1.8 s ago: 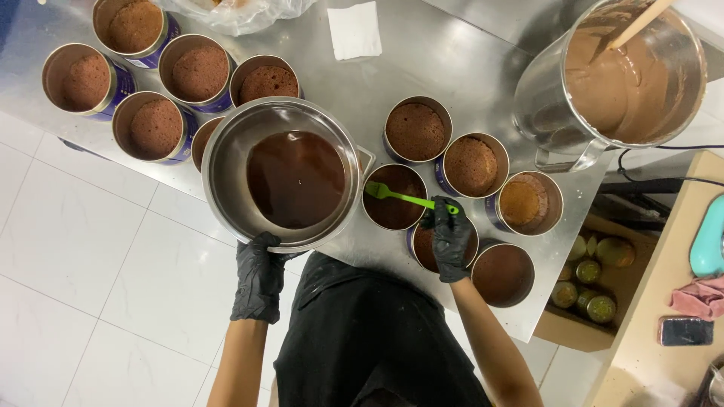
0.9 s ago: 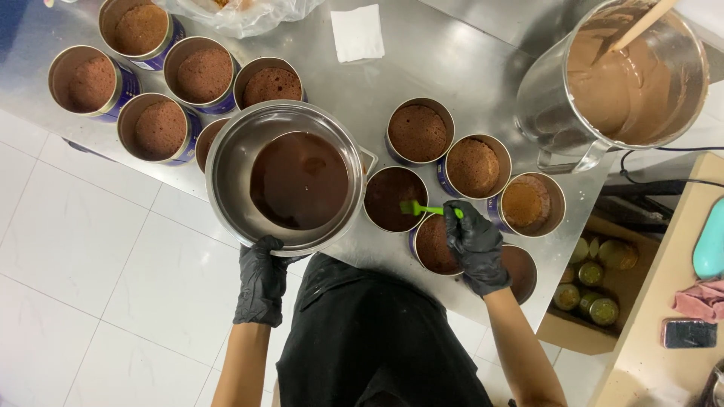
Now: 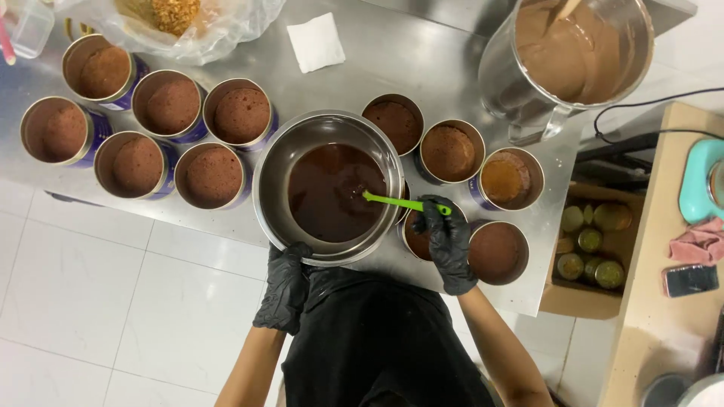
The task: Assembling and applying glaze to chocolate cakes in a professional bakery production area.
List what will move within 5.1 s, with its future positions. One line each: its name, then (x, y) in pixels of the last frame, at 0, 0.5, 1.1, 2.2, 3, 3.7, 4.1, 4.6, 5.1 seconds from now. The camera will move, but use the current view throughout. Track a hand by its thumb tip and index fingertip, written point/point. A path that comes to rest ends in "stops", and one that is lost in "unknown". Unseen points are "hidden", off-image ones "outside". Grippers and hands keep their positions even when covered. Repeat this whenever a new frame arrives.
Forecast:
stainless steel bowl of dark syrup: (328, 188) (355, 175) (358, 163) (370, 181) (352, 168) (352, 171) (361, 178) (366, 178) (347, 171)
green silicone pastry brush: (405, 202) (492, 250) (479, 242) (451, 224) (466, 236) (456, 259) (477, 245) (490, 248) (465, 256)
left hand: (304, 248)/(292, 226) (322, 230)/(314, 212) (329, 220)/(321, 195) (336, 237)/(327, 213) (324, 229)/(317, 203) (324, 231)/(314, 204) (328, 236)/(317, 211) (332, 234)/(323, 211) (318, 231)/(309, 208)
right hand: (428, 210)/(422, 202) (537, 268)/(524, 262) (500, 263)/(500, 256) (469, 236)/(468, 228) (488, 253)/(485, 246) (482, 269)/(480, 267) (523, 270)/(516, 257) (533, 264)/(525, 257) (490, 265)/(488, 260)

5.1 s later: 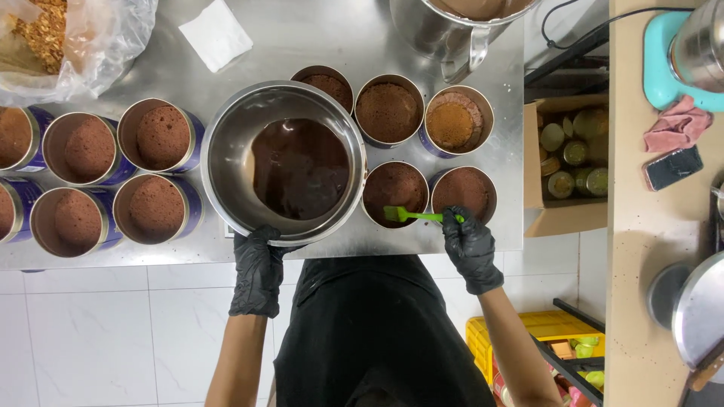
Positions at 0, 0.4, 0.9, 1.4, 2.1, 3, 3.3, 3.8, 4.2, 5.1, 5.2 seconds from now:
stainless steel bowl of dark syrup: (283, 164) (289, 169) (315, 171) (312, 165) (288, 160) (284, 162) (296, 162) (293, 158) (277, 159) (304, 166) (311, 167)
green silicone pastry brush: (423, 216) (439, 204) (409, 200) (462, 207) (433, 190) (449, 199) (414, 186) (439, 192) (414, 209) (446, 199) (404, 195)
left hand: (270, 231)/(256, 210) (277, 236)/(263, 216) (294, 236)/(278, 213) (292, 229)/(279, 208) (276, 228)/(260, 205) (272, 229)/(254, 202) (278, 228)/(263, 206) (274, 224)/(260, 203) (268, 226)/(252, 200) (286, 233)/(269, 207) (291, 233)/(274, 207)
right hand: (449, 218)/(446, 214) (462, 212)/(461, 204) (449, 217)/(443, 204) (510, 221)/(502, 215) (457, 212)/(457, 200) (474, 208)/(474, 201) (459, 197)/(456, 188) (487, 197)/(477, 192) (445, 213)/(440, 213) (494, 200)/(488, 197) (450, 196)/(445, 192)

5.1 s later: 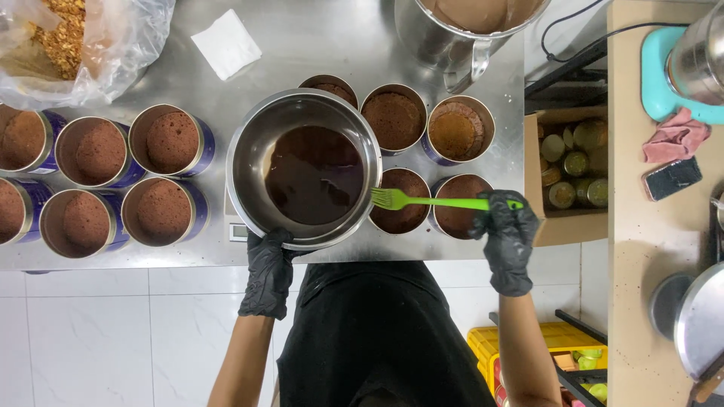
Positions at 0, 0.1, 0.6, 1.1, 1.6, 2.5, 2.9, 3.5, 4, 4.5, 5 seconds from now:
stainless steel bowl of dark syrup: (304, 170) (311, 171) (312, 172) (295, 168) (289, 173) (305, 171) (290, 158) (263, 130) (289, 127) (311, 131) (284, 115)
green silicone pastry brush: (445, 201) (402, 197) (468, 202) (430, 199) (443, 187) (451, 216) (407, 218) (375, 193) (386, 196) (401, 204) (406, 201)
left hand: (285, 236)/(269, 210) (291, 236)/(274, 210) (289, 236)/(274, 212) (278, 238)/(261, 214) (274, 242)/(258, 216) (283, 234)/(268, 211) (268, 222)/(258, 201) (235, 195)/(228, 180) (250, 184)/(247, 163) (264, 179)/(266, 159) (250, 176)/(244, 159)
right hand: (492, 202)/(486, 199) (449, 199)/(443, 194) (511, 196)/(503, 195) (448, 193)/(448, 187) (465, 191)/(465, 186) (474, 236)/(473, 226) (410, 250)/(410, 236) (385, 239)/(376, 212) (419, 228)/(417, 217) (435, 234)/(428, 225) (430, 223)/(424, 218)

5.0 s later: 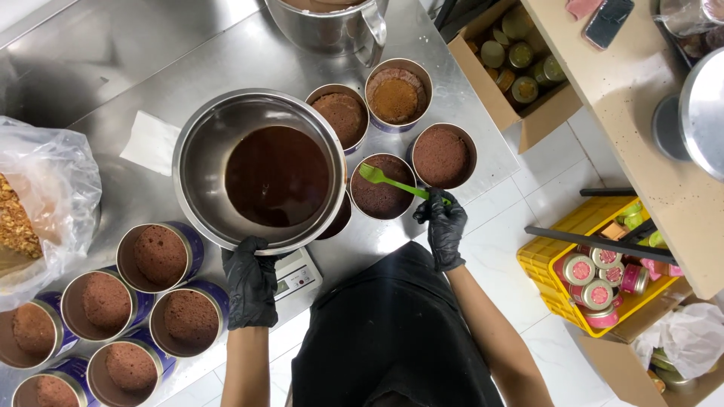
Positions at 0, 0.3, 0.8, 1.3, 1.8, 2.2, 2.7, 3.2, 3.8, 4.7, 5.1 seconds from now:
stainless steel bowl of dark syrup: (259, 172) (260, 174) (263, 171) (279, 176) (288, 171) (276, 170) (265, 170) (249, 177) (222, 192) (182, 226) (184, 226)
green silicone pastry brush: (405, 187) (402, 188) (405, 196) (404, 185) (436, 187) (405, 193) (402, 194) (407, 187) (328, 179) (347, 198) (340, 195)
left hand: (259, 241)/(246, 229) (264, 245)/(249, 233) (266, 242)/(249, 227) (273, 245)/(256, 226) (280, 239)/(261, 218) (273, 238)/(254, 221) (263, 239)/(252, 225) (251, 246)/(235, 233) (235, 264)/(217, 253) (205, 292)/(194, 282) (207, 295)/(190, 283)
right hand: (436, 195)/(429, 193) (431, 194)/(424, 191) (431, 201)/(426, 198) (457, 195)/(448, 187) (474, 201)/(466, 192) (417, 225)/(416, 207) (419, 198)/(407, 186) (421, 178)/(417, 174) (372, 169)/(366, 166) (373, 200)/(371, 195) (367, 202)/(364, 196)

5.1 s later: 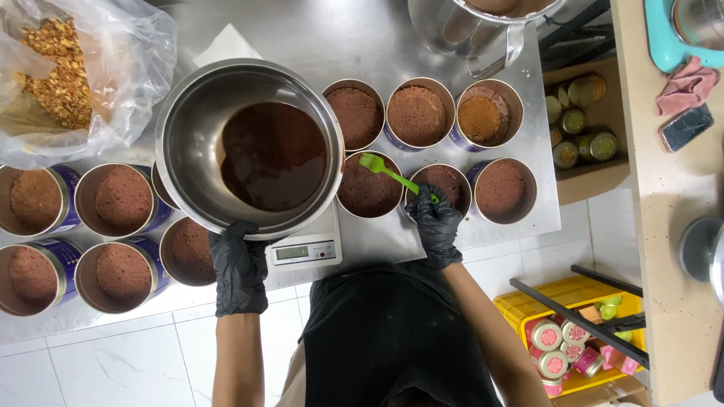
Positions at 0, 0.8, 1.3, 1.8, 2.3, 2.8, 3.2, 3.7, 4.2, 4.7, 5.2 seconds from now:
stainless steel bowl of dark syrup: (249, 149) (234, 144) (248, 134) (253, 118) (207, 115) (209, 111) (231, 111) (230, 101) (201, 107) (215, 112) (253, 110)
green silicone pastry brush: (398, 179) (375, 191) (382, 148) (364, 104) (373, 107) (371, 114) (348, 98) (374, 100) (365, 124) (377, 113) (332, 114)
left hand: (247, 225)/(233, 208) (230, 220)/(217, 201) (238, 207)/(225, 192) (244, 184)/(232, 170) (212, 186)/(196, 178) (214, 186)/(198, 174) (229, 180)/(215, 171) (229, 170)/(209, 153) (209, 179)/(194, 167) (218, 181)/(205, 173) (245, 178)/(232, 166)
right hand: (421, 195)/(420, 188) (396, 201)/(393, 200) (422, 168)/(416, 160) (409, 109)/(400, 104) (398, 112)/(396, 109) (393, 118)/(393, 116) (396, 113)/(388, 104) (416, 110)/(407, 104) (393, 124)/(392, 120) (396, 113)/(395, 112) (362, 120)/(358, 112)

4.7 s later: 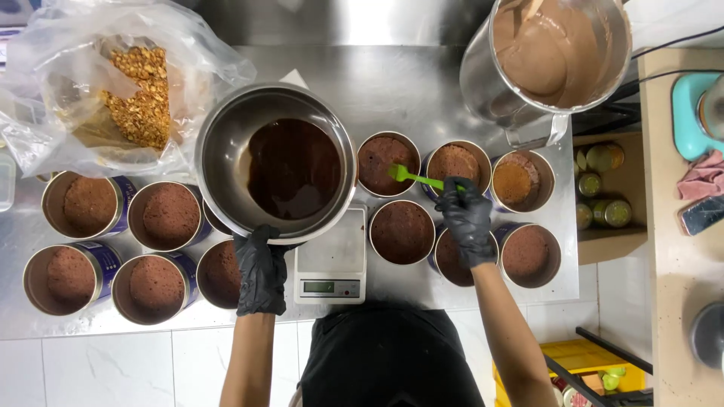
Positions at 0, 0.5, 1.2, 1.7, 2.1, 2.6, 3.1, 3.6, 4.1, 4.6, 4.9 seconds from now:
stainless steel bowl of dark syrup: (276, 164) (310, 164) (276, 166) (271, 167) (277, 163) (304, 164) (305, 161) (284, 158) (285, 158) (299, 150) (315, 140)
green silicone pastry brush: (427, 181) (385, 178) (407, 164) (418, 181) (414, 172) (381, 187) (439, 176) (418, 165) (418, 155) (431, 163) (390, 173)
left hand: (270, 230)/(257, 220) (294, 228)/(283, 214) (272, 233)/(260, 222) (269, 235)/(257, 218) (271, 233)/(258, 223) (292, 230)/(276, 212) (294, 225)/(272, 201) (280, 227)/(264, 214) (280, 225)/(266, 212) (289, 215)/(272, 197) (304, 203)/(288, 186)
right hand: (445, 184)/(443, 182) (413, 187)/(410, 179) (435, 175)/(433, 171) (440, 185)/(439, 181) (436, 185)/(434, 181) (415, 199)/(411, 190) (478, 189)/(469, 184) (429, 168)/(432, 168) (432, 166)/(432, 165) (460, 179)/(453, 173) (418, 184)/(415, 176)

